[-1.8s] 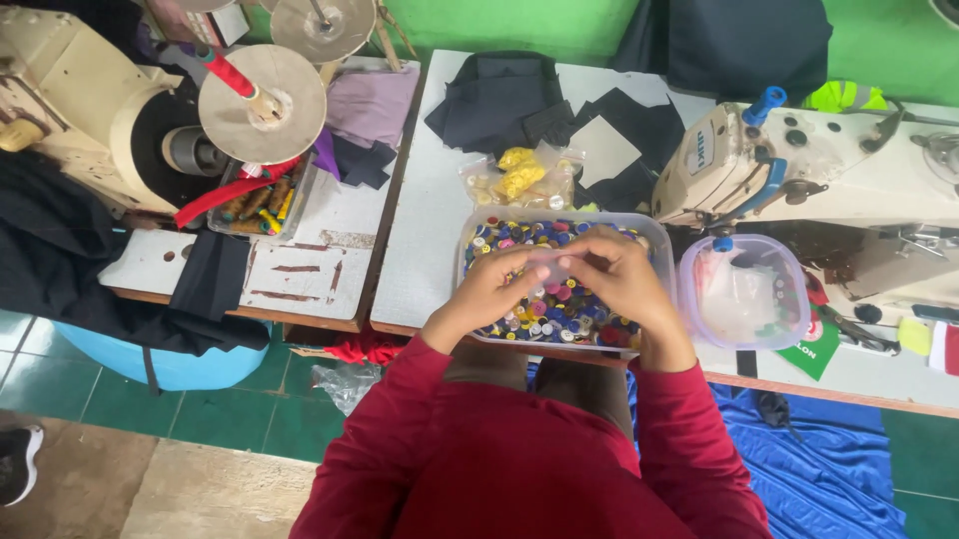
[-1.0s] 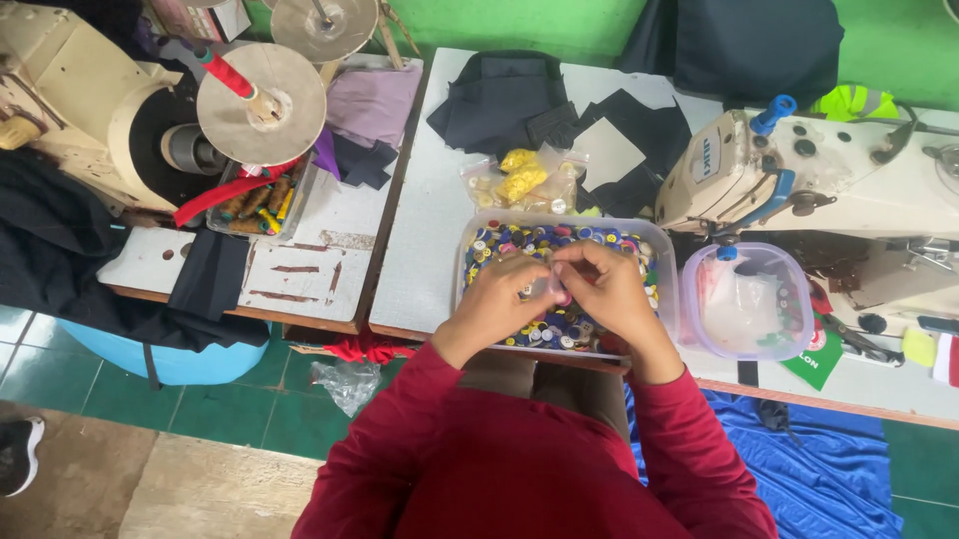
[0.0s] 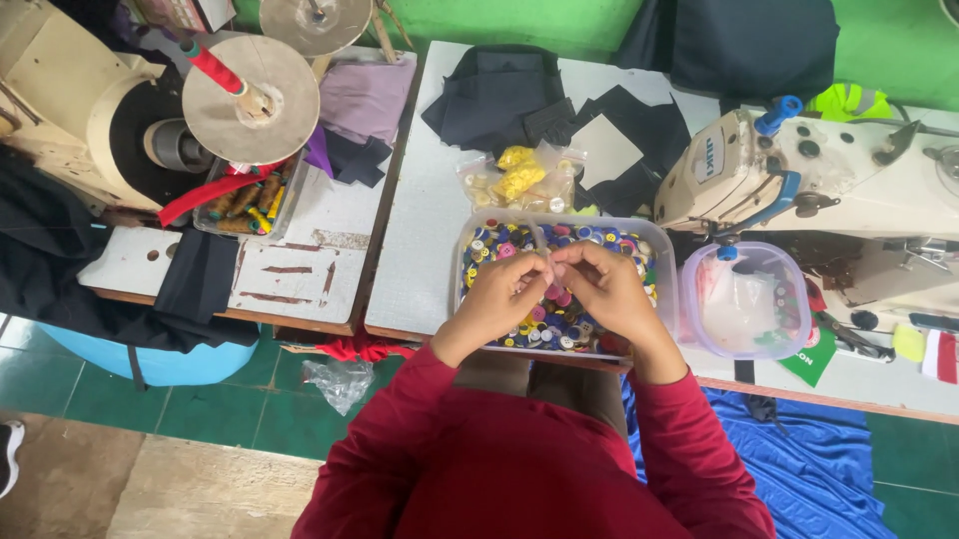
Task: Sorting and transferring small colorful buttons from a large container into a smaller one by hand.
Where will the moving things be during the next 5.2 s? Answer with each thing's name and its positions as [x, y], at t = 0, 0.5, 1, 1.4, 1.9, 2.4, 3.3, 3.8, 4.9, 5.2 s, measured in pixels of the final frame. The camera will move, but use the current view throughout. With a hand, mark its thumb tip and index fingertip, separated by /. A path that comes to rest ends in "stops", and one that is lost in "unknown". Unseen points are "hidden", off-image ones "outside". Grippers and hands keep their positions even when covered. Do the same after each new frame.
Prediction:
left hand: [549, 276]/[553, 275] [541, 275]/[533, 280] [541, 282]/[537, 273] [552, 285]/[553, 227] [535, 282]/[548, 233] [539, 283]/[551, 227] [553, 270]/[538, 229] [561, 293]/[553, 239] stops
right hand: [553, 270]/[547, 257] [547, 277]/[547, 267] [563, 257]/[566, 253] [570, 262]/[559, 260] [549, 266]/[544, 254] [544, 273]/[549, 268] [579, 275]/[577, 263] [583, 269]/[582, 259] [643, 267]/[633, 255] [631, 277]/[623, 266]

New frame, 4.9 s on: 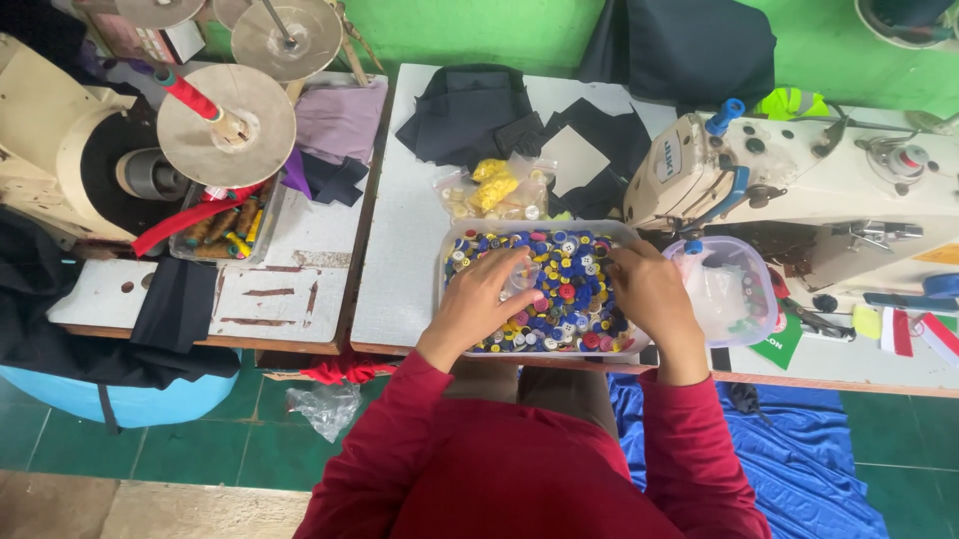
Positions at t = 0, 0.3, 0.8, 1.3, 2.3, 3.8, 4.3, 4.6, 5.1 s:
small clear plastic zip bag: [520, 281] [518, 281] [521, 281] [520, 280] [521, 280] [507, 265] [510, 271] [498, 260] [501, 264]
left hand: [539, 296]/[528, 251] [540, 296]/[529, 252] [539, 296]/[530, 254] [538, 298]/[531, 254] [540, 302]/[529, 255] [531, 280]/[508, 238] [534, 285]/[514, 240] [522, 269]/[495, 229] [526, 273]/[500, 233]
right hand: [616, 268]/[606, 257] [605, 278]/[597, 269] [600, 255]/[598, 245] [584, 264]/[585, 247] [535, 271]/[529, 263] [567, 257]/[568, 252] [534, 262]/[525, 252] [570, 244]/[565, 233] [567, 239]/[560, 231]

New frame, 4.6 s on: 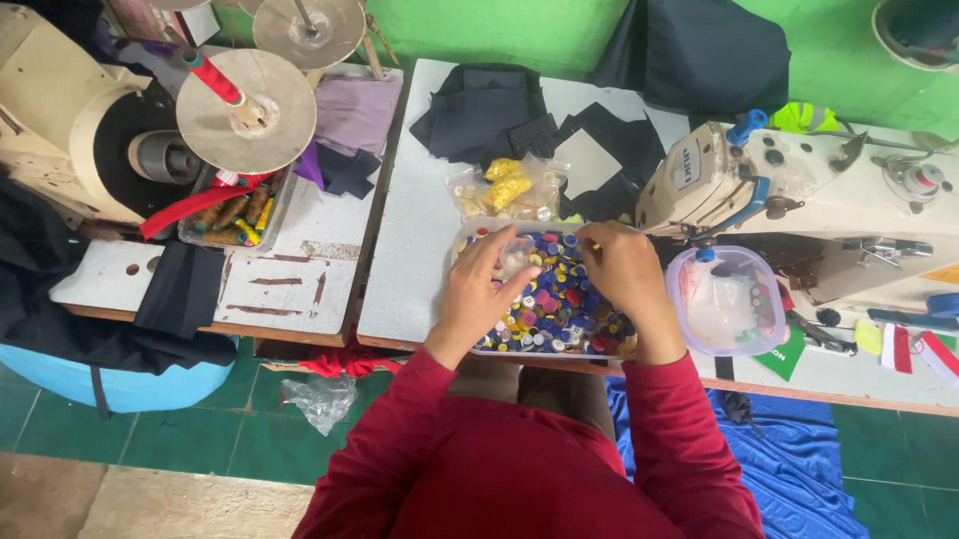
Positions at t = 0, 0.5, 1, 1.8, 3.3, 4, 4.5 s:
small clear plastic zip bag: [514, 260] [518, 265] [519, 266] stops
left hand: [538, 270]/[513, 229] [542, 275]/[518, 234] [543, 277]/[521, 236] [542, 278]/[522, 236] [548, 292]/[538, 245] [545, 283]/[527, 238] [545, 284]/[529, 238]
right hand: [584, 248]/[579, 236] [581, 243]/[573, 234] [581, 249]/[584, 240] [597, 273]/[581, 255] [579, 250]/[580, 247] [604, 263]/[595, 257] [588, 273]/[583, 258]

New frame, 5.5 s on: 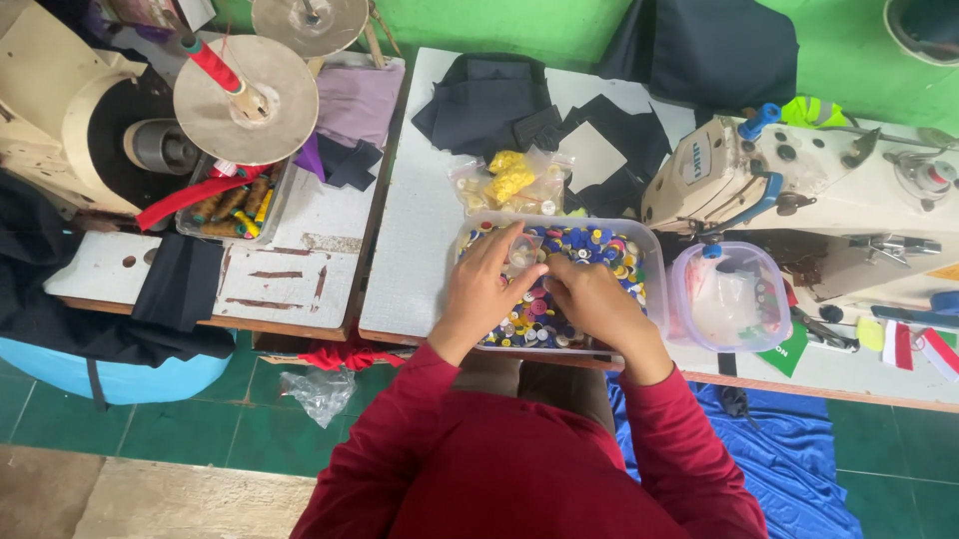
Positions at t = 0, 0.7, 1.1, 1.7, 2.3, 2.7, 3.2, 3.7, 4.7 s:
left hand: [544, 267]/[522, 223] [545, 261]/[517, 220] [549, 275]/[533, 232] [547, 280]/[537, 237] [549, 286]/[540, 241] [545, 286]/[538, 240] [547, 283]/[539, 235] [543, 263]/[516, 221] [542, 259]/[515, 217]
right hand: [556, 288]/[547, 280] [526, 310]/[520, 306] [571, 276]/[564, 270] [597, 259]/[590, 249] [602, 254]/[592, 246] [556, 260]/[547, 253] [553, 261]/[545, 252] [547, 253]/[541, 250] [529, 280]/[533, 280]

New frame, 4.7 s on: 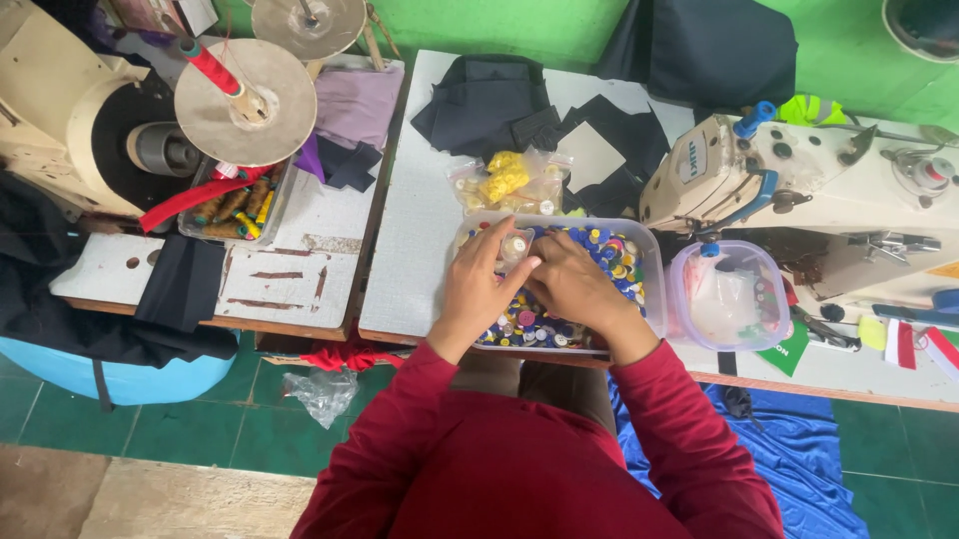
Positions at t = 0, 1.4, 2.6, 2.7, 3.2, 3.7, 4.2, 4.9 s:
right hand: [528, 280]/[532, 280] [536, 281]/[537, 278] [548, 248]/[543, 238] [529, 283]/[521, 272] [533, 294]/[525, 284] [509, 329]/[501, 328] [603, 317]/[591, 278] [515, 312]/[526, 292]

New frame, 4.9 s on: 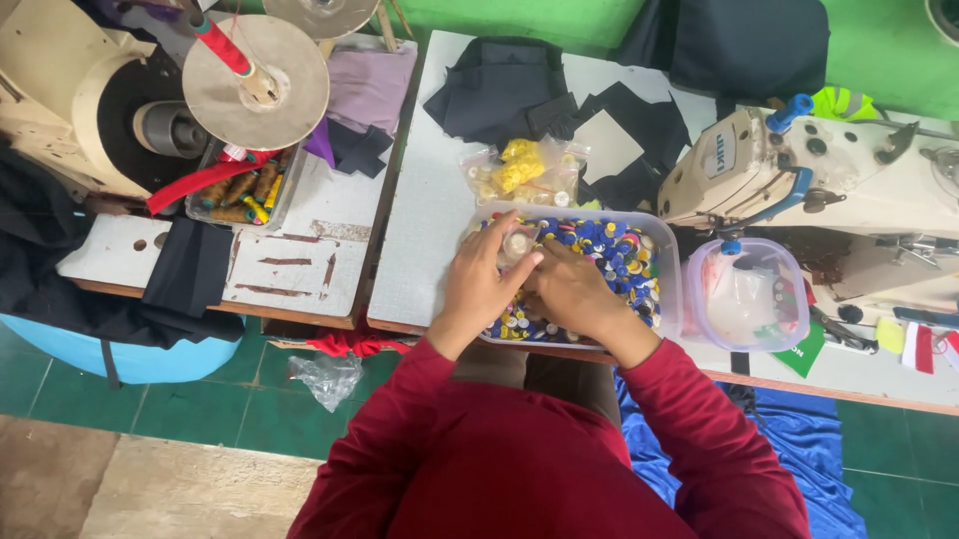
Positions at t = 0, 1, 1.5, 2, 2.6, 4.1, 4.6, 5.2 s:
small clear plastic zip bag: [517, 246] [529, 257] stops
left hand: [541, 256]/[516, 212] [548, 276]/[531, 226] [548, 272]/[526, 225] [545, 271]/[522, 223] [547, 268]/[524, 220] [549, 280]/[537, 231] [550, 274]/[529, 224] [548, 272]/[528, 223]
right hand: [526, 305]/[537, 285] [548, 250]/[537, 241] [612, 334]/[600, 266] [556, 270]/[545, 238] [576, 302]/[569, 296] [556, 258]/[560, 247] [572, 262]/[562, 255] [566, 293]/[552, 283]

